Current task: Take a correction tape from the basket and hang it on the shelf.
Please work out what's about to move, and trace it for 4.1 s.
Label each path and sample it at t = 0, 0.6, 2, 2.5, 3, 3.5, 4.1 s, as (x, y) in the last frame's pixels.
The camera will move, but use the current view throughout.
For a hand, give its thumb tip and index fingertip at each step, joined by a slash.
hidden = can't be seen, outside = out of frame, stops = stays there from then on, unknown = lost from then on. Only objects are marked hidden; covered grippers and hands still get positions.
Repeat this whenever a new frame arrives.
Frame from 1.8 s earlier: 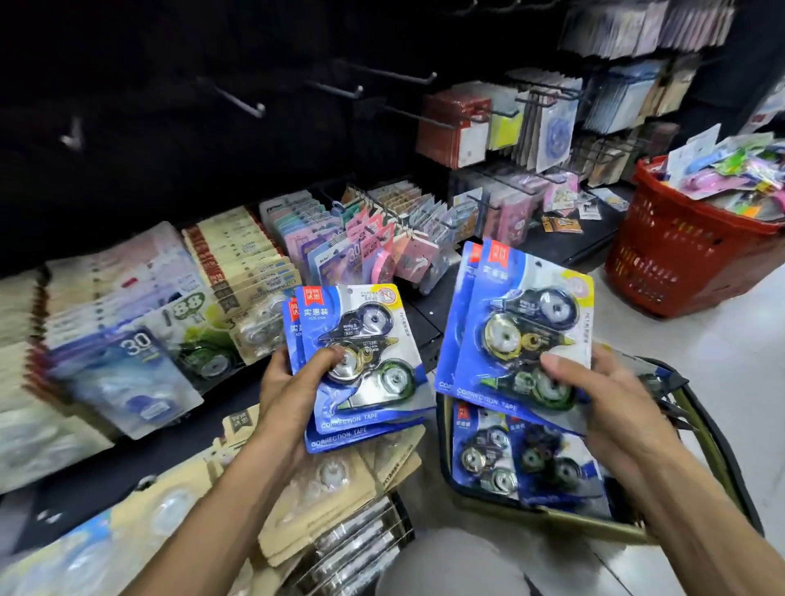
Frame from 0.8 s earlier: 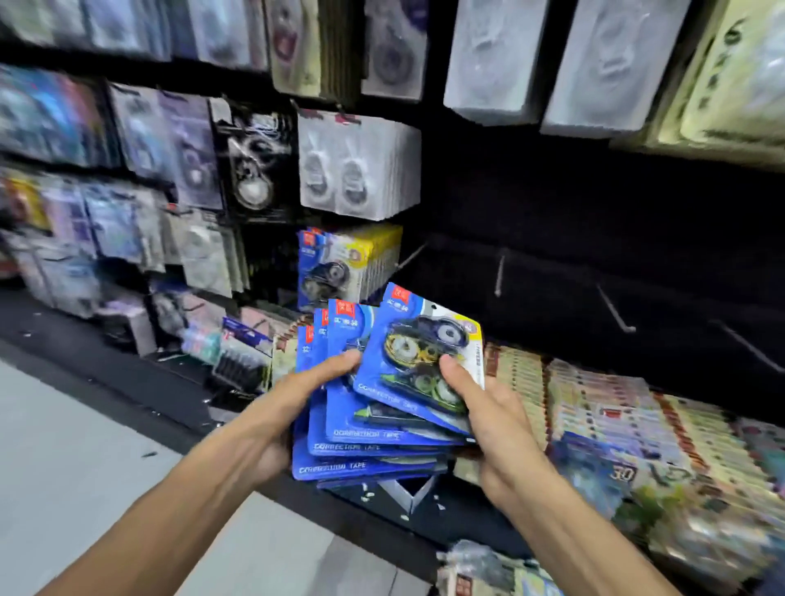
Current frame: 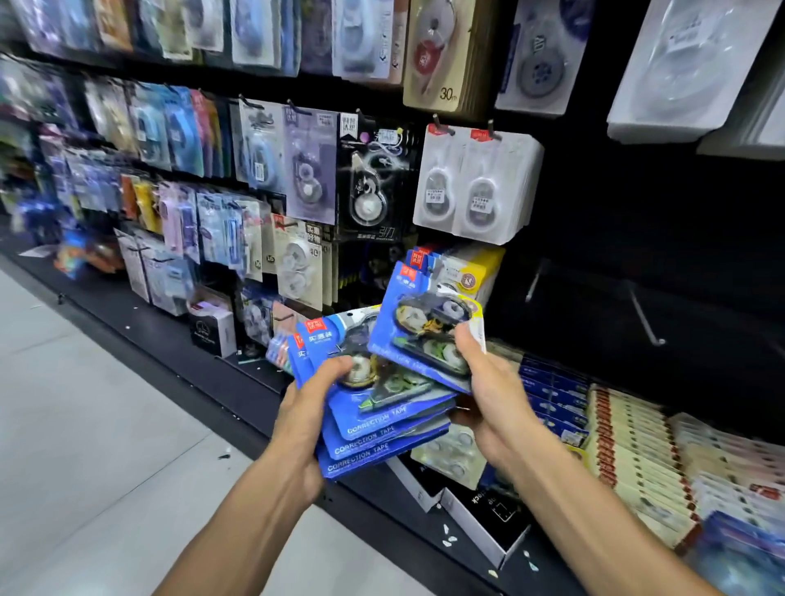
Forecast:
stack of blue correction tape packs: (368, 391) (313, 384) (343, 383) (323, 375) (307, 365) (312, 363) (351, 379)
blue correction tape pack: (429, 324) (447, 306) (445, 296) hidden hidden hidden hidden
blue correction tape pack: (374, 369) (323, 372) (374, 351) (445, 307) (433, 312) (437, 309) (438, 300)
left hand: (357, 361)/(356, 362) (329, 365)/(280, 355) (370, 347)/(336, 338) (334, 347)/(277, 344) (321, 339)/(252, 335) (326, 341)/(264, 335) (355, 338)/(324, 334)
right hand: (451, 325)/(431, 345) (456, 314)/(463, 310) (411, 358)/(410, 354) (468, 326)/(470, 329) (455, 332)/(455, 339) (446, 339)/(453, 349) (405, 363)/(414, 359)

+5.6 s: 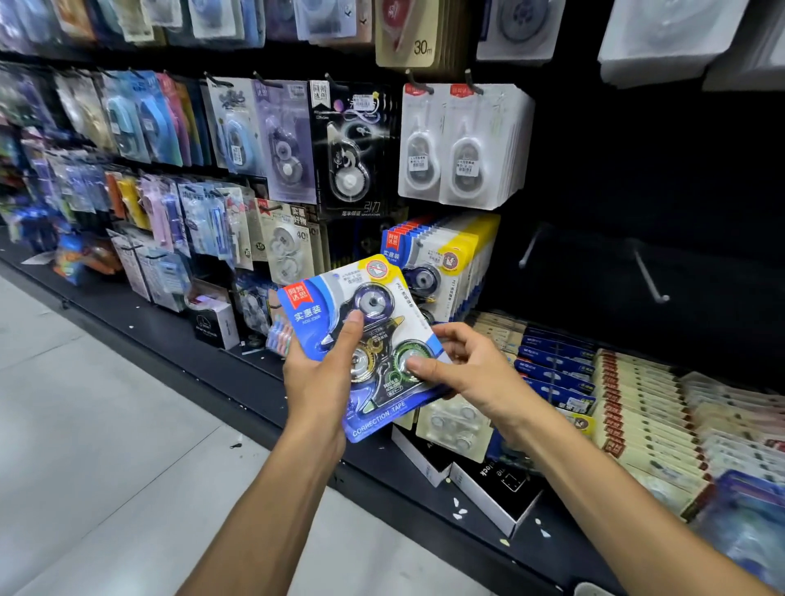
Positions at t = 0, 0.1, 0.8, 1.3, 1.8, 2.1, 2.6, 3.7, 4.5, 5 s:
stack of blue correction tape packs: (361, 350) (370, 355) (385, 343) (396, 343) (454, 346) (449, 346) (410, 326) (553, 317) (551, 318) (543, 305)
blue correction tape pack: (365, 344) (382, 345) (556, 317) (536, 308) (556, 285) (556, 285) (556, 285) hidden hidden hidden
blue correction tape pack: hidden hidden hidden hidden (443, 342) (471, 335) (544, 328) (521, 245) stops
left hand: (358, 315)/(347, 314) (362, 314)/(359, 314) (355, 314)/(332, 318) (366, 316)/(351, 311) (429, 317)/(418, 318) (416, 315)/(427, 317) (366, 307)/(373, 305) (488, 376)/(432, 319) (487, 366)/(424, 305) (487, 363)/(427, 305)
right hand: (404, 360)/(417, 340) (431, 352)/(435, 345) (573, 337)/(579, 349) (546, 328)/(546, 345) (503, 332)/(493, 342) (514, 348)/(521, 349) (572, 335)/(600, 330) (578, 342)/(582, 343) (569, 344)/(572, 328) (556, 339)/(568, 307)

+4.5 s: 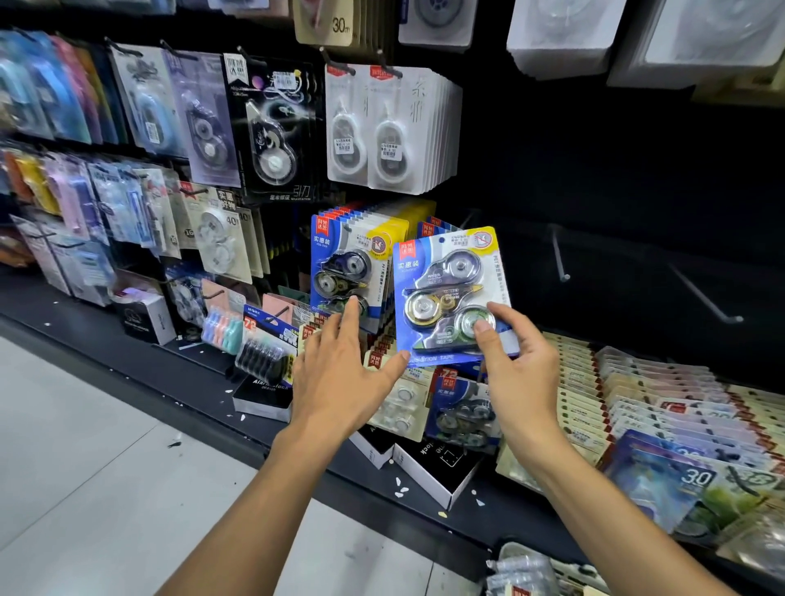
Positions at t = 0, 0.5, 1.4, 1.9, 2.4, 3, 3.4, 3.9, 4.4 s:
stack of blue correction tape packs: (451, 296) (453, 285) (552, 296) hidden hidden hidden hidden hidden hidden
left hand: (405, 346)/(346, 289) (404, 344)/(349, 289) outside outside outside outside unknown
right hand: (479, 322)/(483, 307) (474, 318)/(486, 288) outside outside outside unknown

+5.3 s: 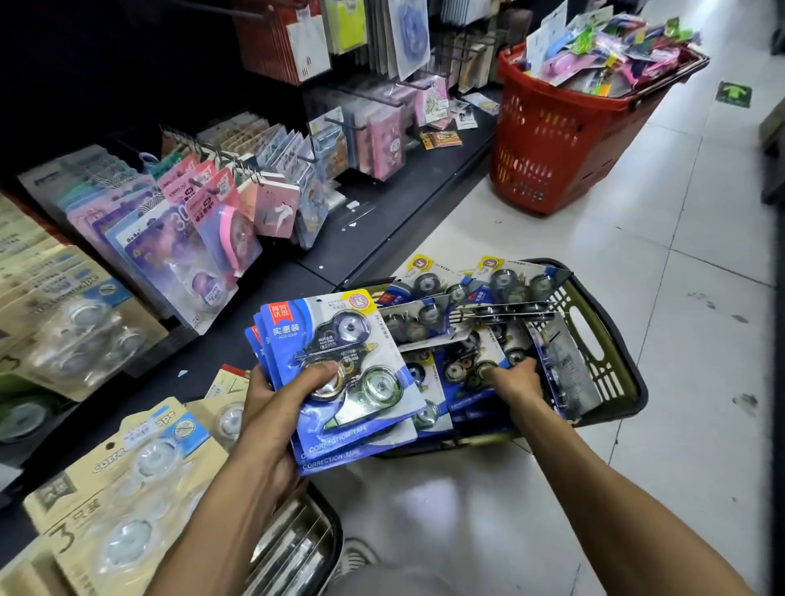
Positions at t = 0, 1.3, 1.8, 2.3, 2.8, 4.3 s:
stack of blue correction tape packs: (341, 375) outside (223, 348) (272, 338) (272, 342) (249, 348)
blue correction tape pack: (472, 366) outside (185, 347) (262, 322) (266, 325) (224, 336)
blue correction tape pack: hidden hidden hidden (425, 345) (409, 340) (405, 371)
left hand: (335, 370)/(311, 347) outside (196, 371)/(152, 337) (271, 336)/(235, 316) (276, 338)/(246, 319) (230, 350)/(195, 336)
right hand: (483, 372)/(516, 367) (25, 475)/(24, 555) (380, 377)/(385, 375) (453, 360)/(475, 344) (418, 321)/(419, 324) (428, 370)/(424, 362)

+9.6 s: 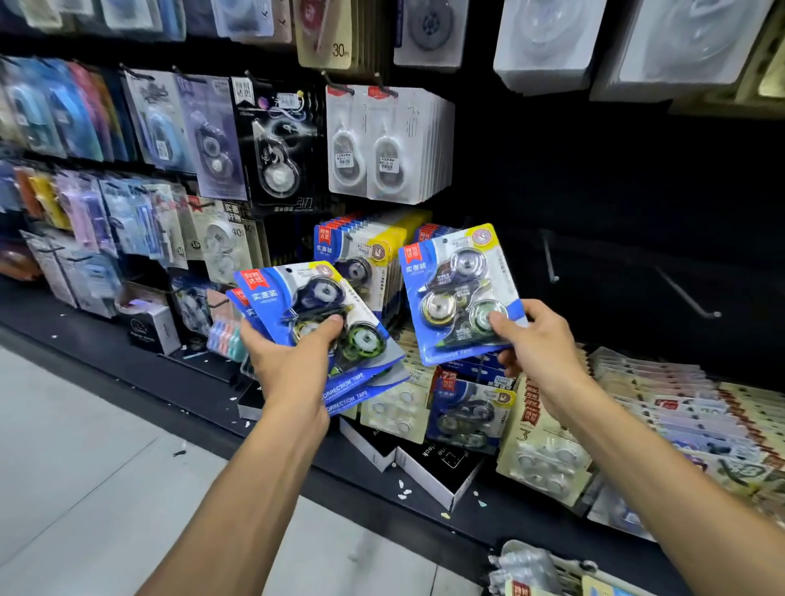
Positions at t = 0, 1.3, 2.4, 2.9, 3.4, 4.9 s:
stack of blue correction tape packs: (321, 332) (344, 324) (337, 330) (339, 329) (334, 328) (331, 328)
blue correction tape pack: (462, 292) (441, 239) stops
blue correction tape pack: hidden (347, 315) (458, 300) (450, 306) (446, 306) (460, 303)
left hand: (342, 313)/(264, 305) (369, 311)/(302, 295) (326, 307)/(305, 303) (327, 306)/(300, 299) (323, 304)/(302, 299) (319, 302)/(296, 298)
right hand: (493, 311)/(496, 312) (440, 314)/(443, 315) (489, 310)/(507, 298) (476, 313)/(477, 308) (474, 321)/(471, 304) (494, 324)/(495, 309)

